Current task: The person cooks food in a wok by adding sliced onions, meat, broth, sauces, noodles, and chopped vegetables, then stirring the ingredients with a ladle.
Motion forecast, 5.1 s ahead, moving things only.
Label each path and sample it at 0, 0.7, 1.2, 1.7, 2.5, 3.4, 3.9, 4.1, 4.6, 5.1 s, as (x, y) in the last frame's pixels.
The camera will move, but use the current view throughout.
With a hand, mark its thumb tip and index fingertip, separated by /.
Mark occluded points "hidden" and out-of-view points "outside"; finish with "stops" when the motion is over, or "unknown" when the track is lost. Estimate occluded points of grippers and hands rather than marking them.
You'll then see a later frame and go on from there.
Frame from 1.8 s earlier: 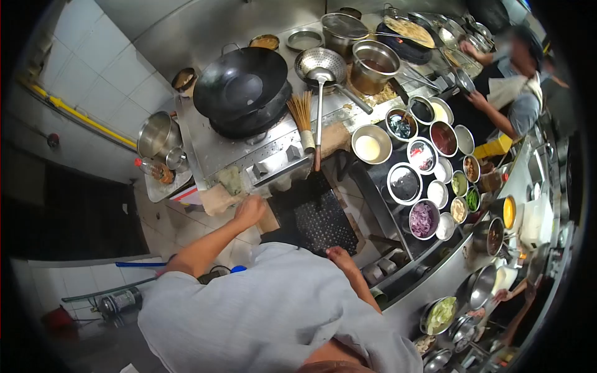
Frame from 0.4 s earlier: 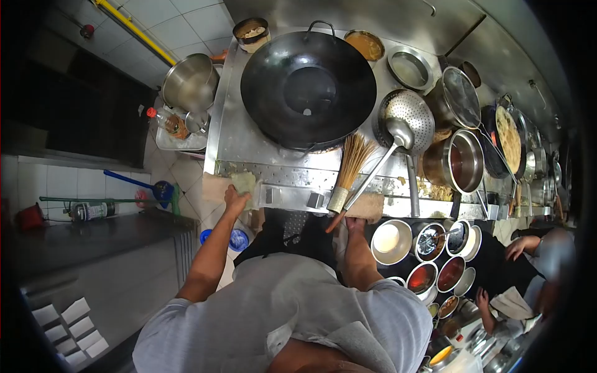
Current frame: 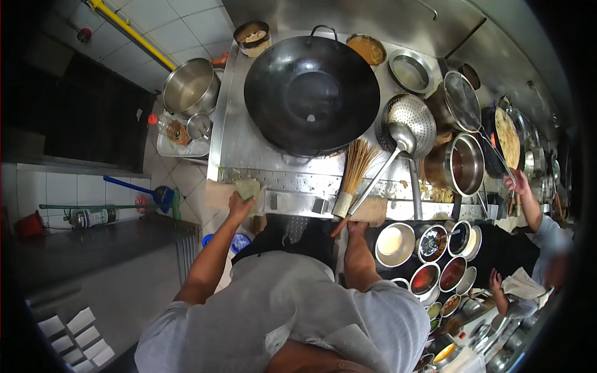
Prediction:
black wok: (312, 94) (312, 94) (312, 95) (286, 110) (308, 103) (311, 98) stops
grey-green cloth: (247, 189) (272, 178) (295, 152) (237, 162) (248, 166) (285, 153) (298, 148) (296, 153) (293, 160) (248, 192)
bamboo wok brush: (353, 177) (353, 177) (354, 174) (346, 197) (318, 151) (350, 177) stops
long steel ladle: (376, 176) (376, 176) (376, 176) (376, 176) (376, 176) (377, 177) (418, 195) (448, 216) (462, 204) (458, 216)
left hand: (254, 199)/(240, 191) (264, 164)/(278, 167) (296, 138)/(300, 143) (245, 161)/(246, 153) (255, 171)/(236, 149) (284, 149)/(279, 145) (297, 142)/(284, 140) (301, 145)/(299, 147) (291, 145)/(296, 150) (249, 195)/(235, 182)
right hand: (368, 206)/(362, 202) (364, 209)/(362, 207) (337, 204)/(353, 193) (331, 232)/(350, 217) (322, 193)/(329, 163) (346, 215)/(344, 218) (375, 241)/(377, 241) (413, 252)/(434, 237) (455, 229)/(458, 228) (441, 272)/(450, 251)

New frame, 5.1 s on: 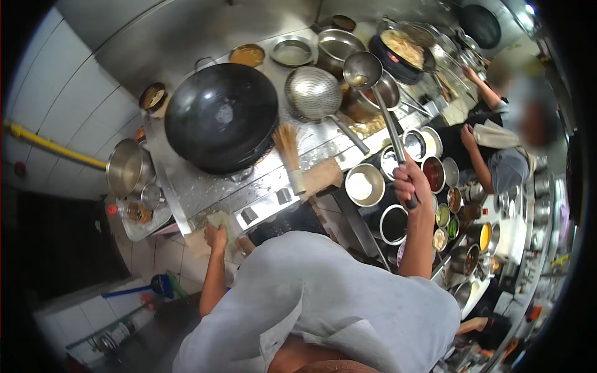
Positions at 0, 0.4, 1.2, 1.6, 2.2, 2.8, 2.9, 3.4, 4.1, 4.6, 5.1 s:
long steel ladle: (387, 121) (297, 128) (314, 156) (314, 146) stops
handful of sliced red onion: hidden hidden hidden hidden (399, 248) (402, 209) (371, 172) (226, 114) (229, 122) stops
left hand: (223, 226)/(206, 223) (226, 224)/(210, 225) (210, 233)/(208, 229) (226, 230)/(222, 224) (269, 238)/(270, 234) (242, 239)/(244, 234) (236, 236)/(237, 232) (208, 242)/(208, 239) (257, 223)/(259, 222) (381, 290)/(381, 287) (408, 335)/(402, 333)
right hand: (404, 165)/(399, 147) (312, 174)/(310, 148) (327, 203)/(331, 198) (406, 255)/(412, 253) (410, 250)/(412, 249) (408, 205)/(407, 203) (365, 166)/(365, 164) (226, 97)/(230, 88) (263, 132)/(263, 120) (401, 329)/(398, 327) (410, 361)/(402, 365)

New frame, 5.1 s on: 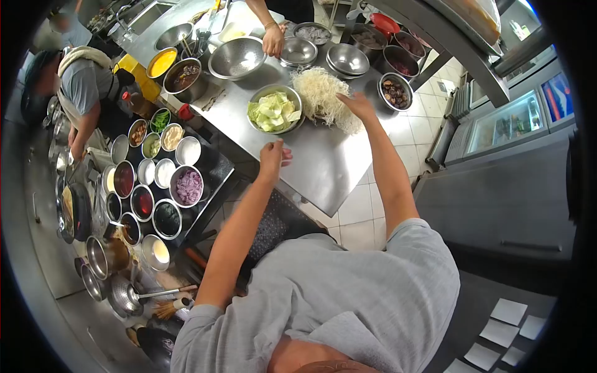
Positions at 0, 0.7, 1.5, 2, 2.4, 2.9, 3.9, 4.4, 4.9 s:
long steel ladle: (157, 294) (157, 294) (157, 294) (157, 294) (157, 294) (158, 292) (158, 228) (148, 206) (149, 210)
bundle of pale noodles: (326, 97) (336, 95) (367, 135) (323, 143) hidden hidden (258, 171) stops
small steel bowl: hidden hidden (318, 146) (197, 267) outside outside (207, 209) (220, 120) (219, 107)
portion of sliced meat: hidden hidden (313, 149) (220, 241) (175, 354) (172, 346) stops
left hand: (281, 139)/(283, 145) (314, 124)/(316, 128) (303, 158)/(302, 161) (208, 276)/(208, 279) outside (182, 372)/(178, 372) (210, 217)/(211, 222) (221, 136)/(222, 138) (202, 273)/(201, 271)
right hand: (339, 93)/(355, 93) (344, 99)/(343, 100) (372, 145)/(371, 144) (325, 154)/(356, 134) (213, 265)/(206, 255) (185, 293)/(185, 284) (206, 253)/(192, 228) (182, 220)/(170, 203) (179, 217)/(167, 205)

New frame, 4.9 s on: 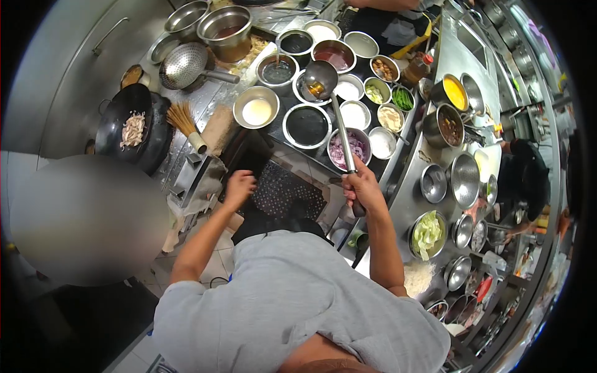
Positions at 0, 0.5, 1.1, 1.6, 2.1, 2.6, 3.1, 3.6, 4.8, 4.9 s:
black wok: (124, 126) (124, 126) (124, 126) (124, 133) (136, 140) (128, 130) stops
grey-green cloth: hidden (167, 212) (145, 214) (154, 155) (181, 176) (164, 163) (157, 159) (162, 250) (106, 230) (104, 229)
long steel ladle: (341, 131) (241, 122) (127, 124) (131, 136) (126, 122) (131, 119) (134, 121) (112, 125) (89, 203) (89, 203)
portion of sliced meat: (133, 130) (133, 130) (133, 130) (131, 133) (123, 117) (127, 123) (130, 130) stops
left hand: (252, 177)/(251, 173) (171, 210)/(161, 220) (134, 213)/(139, 206) (143, 150)/(144, 149) (162, 169)/(163, 165) (147, 158)/(150, 156) (136, 154)/(140, 153) (135, 245)/(136, 244) (96, 234)/(93, 235) (94, 233)/(90, 234)
right hand: (344, 178)/(346, 151) (294, 175)/(286, 150) (148, 148)/(142, 130) (170, 137)/(155, 124) (166, 116)/(144, 110) (166, 114)/(145, 109) (169, 111)/(153, 106) (139, 134)/(129, 120) (101, 204)/(97, 196) (101, 204)/(95, 196)

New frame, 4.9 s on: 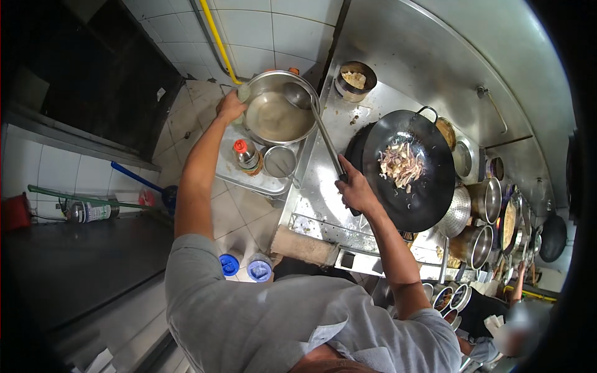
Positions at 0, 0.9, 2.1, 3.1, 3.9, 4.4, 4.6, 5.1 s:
grey-green cloth: (242, 95) (237, 97) (290, 222) (266, 207) (266, 207) (266, 207) (266, 207) hidden
long steel ladle: (326, 140) (320, 156) (440, 219) (426, 247) (429, 334) (427, 333) (431, 335) (444, 329)
left hand: (246, 106)/(240, 94) (244, 107)/(236, 96) (314, 247)/(306, 233) (411, 248)/(411, 239) (308, 250)/(298, 236) (315, 253)/(295, 242) (354, 247)/(342, 233) (415, 242)/(408, 242)
right hand: (338, 185)/(341, 157) (344, 186)/(338, 172) (435, 249)/(436, 228) (403, 286)/(422, 274) (402, 349)/(415, 344) (402, 350)/(413, 344) (409, 353)/(415, 344) (412, 353)/(422, 344)

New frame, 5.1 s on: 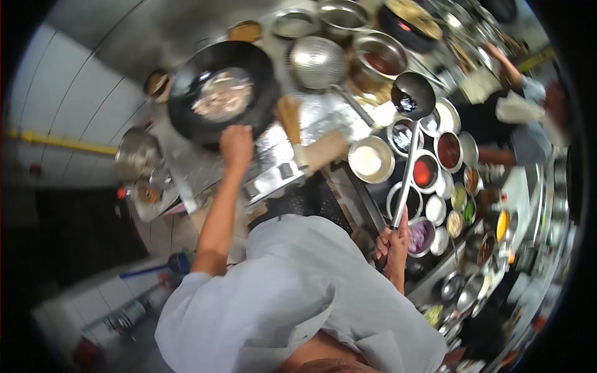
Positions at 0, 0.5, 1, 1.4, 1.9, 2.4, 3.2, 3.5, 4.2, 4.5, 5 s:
long steel ladle: (409, 166) (254, 112) (260, 120) (310, 121) (431, 185) (436, 221) (435, 226) (435, 233) (433, 234) (430, 237) (430, 224)
small metal spoon: hidden hidden hidden hidden (456, 236) (456, 239) (454, 240) (468, 245) (437, 253) (453, 251) (443, 227)
left hand: (249, 128)/(244, 135) (244, 130)/(240, 136) (253, 136)/(247, 127) (321, 145)/(320, 156) (414, 215)/(401, 216) (422, 238)/(413, 237) (425, 238)/(416, 238) (428, 244)/(418, 244) (422, 246)/(413, 244) (418, 250)/(409, 249) (418, 239)/(408, 239)
right hand: (387, 230)/(404, 206) (283, 172)/(279, 144) (278, 182)/(280, 155) (385, 209)/(390, 198) (457, 241)/(457, 240) (458, 243)/(457, 242) (458, 248)/(456, 246) (468, 255)/(467, 253) (440, 264)/(438, 261) (455, 263)/(453, 260) (445, 234)/(444, 232)

